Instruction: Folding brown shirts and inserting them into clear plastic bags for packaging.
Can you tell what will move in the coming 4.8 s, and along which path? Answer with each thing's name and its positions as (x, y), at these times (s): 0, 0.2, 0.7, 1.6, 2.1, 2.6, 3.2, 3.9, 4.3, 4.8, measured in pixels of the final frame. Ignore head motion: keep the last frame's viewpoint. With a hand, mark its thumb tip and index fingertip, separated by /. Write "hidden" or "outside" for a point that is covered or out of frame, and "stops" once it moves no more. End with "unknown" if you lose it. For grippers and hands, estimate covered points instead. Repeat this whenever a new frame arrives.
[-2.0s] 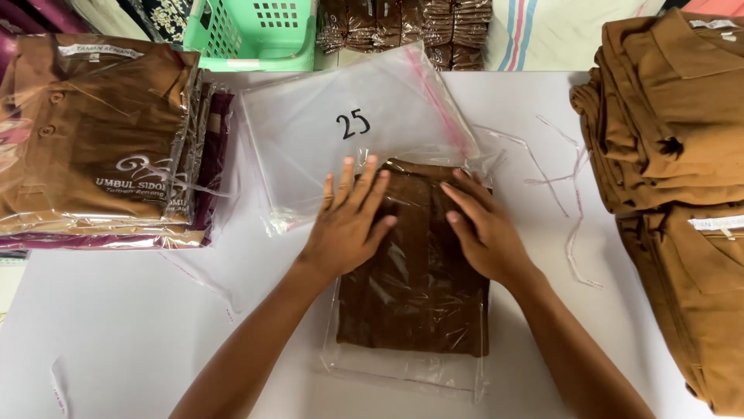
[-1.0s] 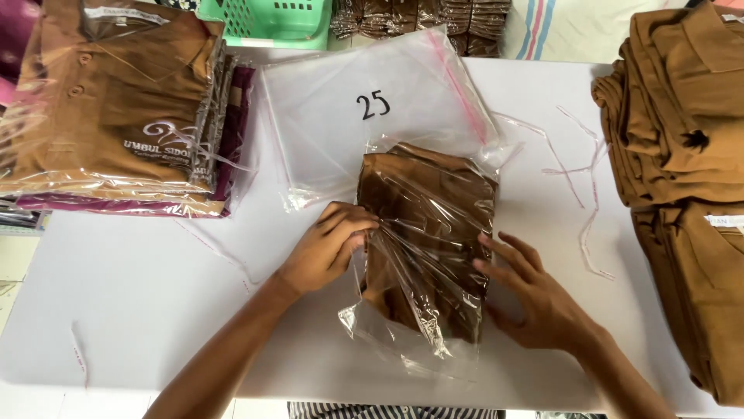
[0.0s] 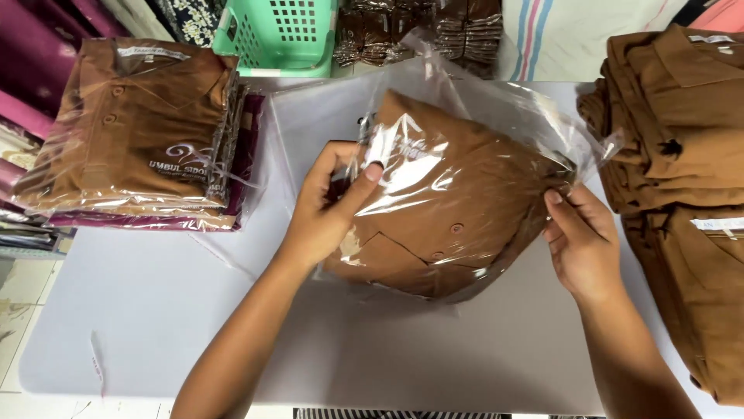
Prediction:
brown polo shirt in clear plastic bag: (451, 198) (451, 195) (429, 208) (415, 238) (410, 237) (409, 233) (411, 241) (446, 244) (439, 247) (435, 246)
left hand: (376, 170)/(369, 162) (383, 158)/(365, 162) (373, 172)/(368, 150) (365, 198)/(355, 186) (411, 278)/(409, 220) (380, 253)/(369, 205) (397, 232)/(402, 201) (474, 192)/(454, 185) (472, 198)/(477, 180) (475, 189)/(472, 188)
right hand: (549, 196)/(555, 208) (551, 179)/(566, 204) (499, 194)/(508, 179) (457, 190)/(467, 174) (472, 254)/(460, 218) (479, 276)/(490, 234) (492, 288)/(496, 273) (533, 209)/(522, 205) (506, 213)/(505, 185) (489, 215)/(491, 192)

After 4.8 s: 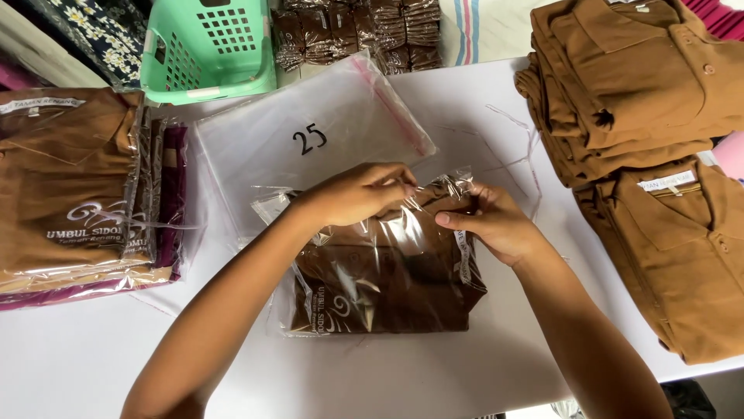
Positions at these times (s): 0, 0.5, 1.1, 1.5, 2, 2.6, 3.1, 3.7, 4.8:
brown polo shirt in clear plastic bag: (384, 261) (384, 261) (390, 257) (395, 251) (398, 241) (399, 239) (404, 242) (407, 240) (413, 237)
left hand: (410, 198)/(409, 196) (419, 194)/(420, 196) (439, 172)/(431, 179) (427, 170)/(425, 170) (388, 183)/(380, 182) (375, 192)/(368, 178) (357, 208)/(356, 187) (354, 249)/(363, 212) (364, 198)/(359, 183)
right hand: (434, 218)/(435, 191) (445, 187)/(438, 188) (432, 203)/(434, 184) (442, 185)/(441, 171) (437, 193)/(445, 178) (431, 199)/(456, 154) (383, 241)/(368, 219) (409, 270)/(391, 241) (489, 227)/(528, 196)

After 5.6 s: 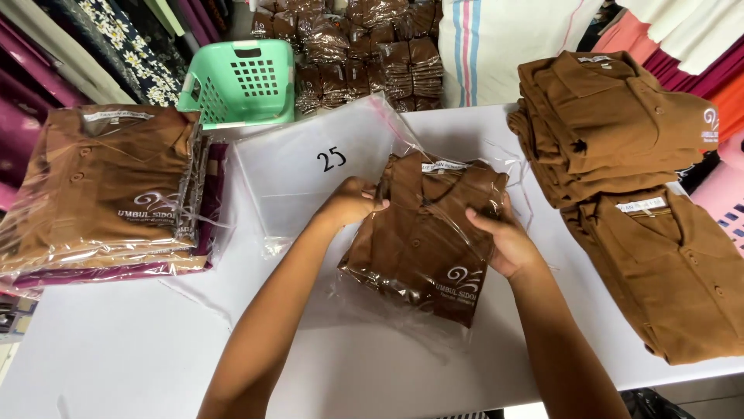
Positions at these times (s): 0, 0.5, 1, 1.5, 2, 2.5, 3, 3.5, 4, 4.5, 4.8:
brown polo shirt in clear plastic bag: (428, 239) (403, 229) (392, 240) (391, 231) (393, 231) (414, 167) (407, 229) (395, 278) (393, 301) (391, 292) (390, 298)
left hand: (390, 205)/(375, 190) (352, 218)/(350, 194) (343, 250)/(336, 215) (318, 234)/(333, 221) (323, 253)/(348, 248) (324, 162)/(351, 137) (320, 192)/(318, 165) (331, 229)/(328, 215) (330, 205)/(329, 208) (320, 203)/(321, 205) (317, 192)/(317, 185)
right hand: (468, 205)/(487, 181) (444, 193)/(439, 182) (427, 212)/(432, 193) (457, 203)/(465, 172) (457, 273)/(436, 265) (484, 160)/(474, 155) (514, 175)/(518, 204) (460, 214)/(457, 216) (438, 192)/(440, 209) (430, 194)/(430, 188) (433, 195)/(432, 193)

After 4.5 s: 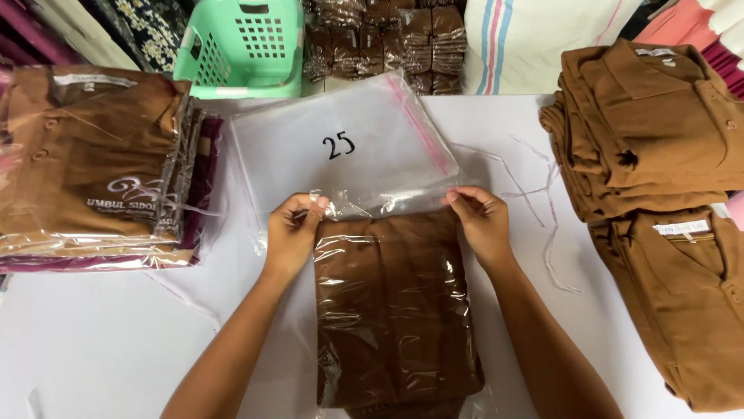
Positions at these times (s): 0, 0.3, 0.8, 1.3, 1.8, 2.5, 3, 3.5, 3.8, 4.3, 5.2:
thin adhesive backing strip: hidden hidden hidden hidden (439, 192) (420, 194) (401, 196) (385, 201) (376, 197) (314, 188) (287, 203)
left hand: (324, 201)/(325, 202) (321, 191)/(322, 182) (450, 202)/(445, 200) (449, 198)/(437, 200) (445, 196)/(438, 193) (412, 190)/(415, 190) (385, 198)/(382, 185) (377, 164)/(376, 178) (356, 186)/(352, 192) (273, 163)/(267, 165) (285, 200)/(288, 185)
right hand: (448, 198)/(447, 192) (450, 199)/(449, 196) (455, 199)/(450, 195) (450, 198)/(449, 191) (453, 195)/(450, 189) (456, 196)/(455, 191) (457, 196)/(455, 191) (456, 195)/(454, 191) (456, 195)/(455, 191) (463, 196)/(460, 192) (470, 191)/(471, 184)

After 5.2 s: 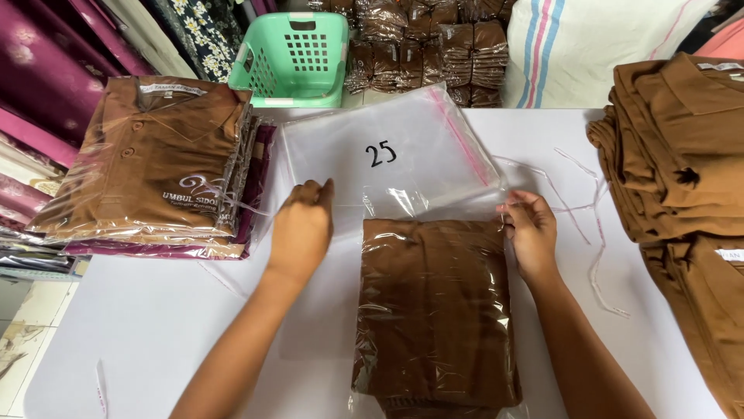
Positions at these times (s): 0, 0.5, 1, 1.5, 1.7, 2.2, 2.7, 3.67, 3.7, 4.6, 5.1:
brown polo shirt in clear plastic bag: (436, 312) (435, 313) (432, 311) (433, 312) (434, 311) (431, 309) (432, 305) (431, 312) (432, 313) (434, 332) (433, 334)
thin adhesive backing strip: (331, 204) (325, 209) (318, 215) stops
left hand: (329, 200)/(332, 187) (326, 234)/(331, 219) (421, 283)/(423, 244) (420, 286)/(423, 245) (421, 290)/(424, 248) (363, 196)/(353, 179) (380, 190)/(382, 187) (375, 226)/(377, 222) (375, 228)/(378, 224) (376, 256)/(363, 249) (441, 296)/(412, 242)
right hand: (511, 201)/(512, 195) (459, 203)/(454, 189) (435, 196)/(434, 195) (431, 200)/(430, 198) (429, 194)/(428, 193) (430, 193)/(428, 191) (446, 184)/(446, 200) (489, 219)/(486, 219) (490, 221)/(487, 221) (491, 260)/(484, 250) (438, 286)/(432, 245)

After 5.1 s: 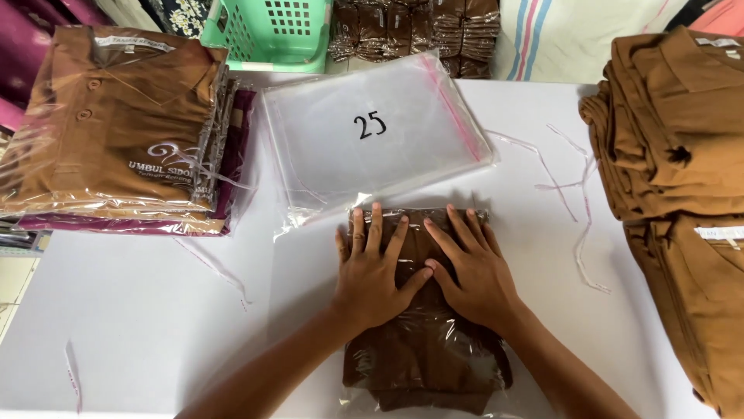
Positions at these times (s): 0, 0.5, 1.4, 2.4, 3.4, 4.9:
brown polo shirt in clear plastic bag: (423, 310) (424, 310) (438, 241) (490, 196) (418, 293) (319, 228)
left hand: (432, 273)/(404, 218) (430, 276)/(403, 219) (370, 218)/(353, 176) (375, 212)/(371, 210) (424, 284)/(415, 233) (189, 219)/(179, 179)
right hand: (430, 262)/(425, 221) (437, 266)/(466, 220) (508, 234)/(522, 198) (535, 210)/(584, 176) (432, 284)/(429, 240) (389, 216)/(414, 149)

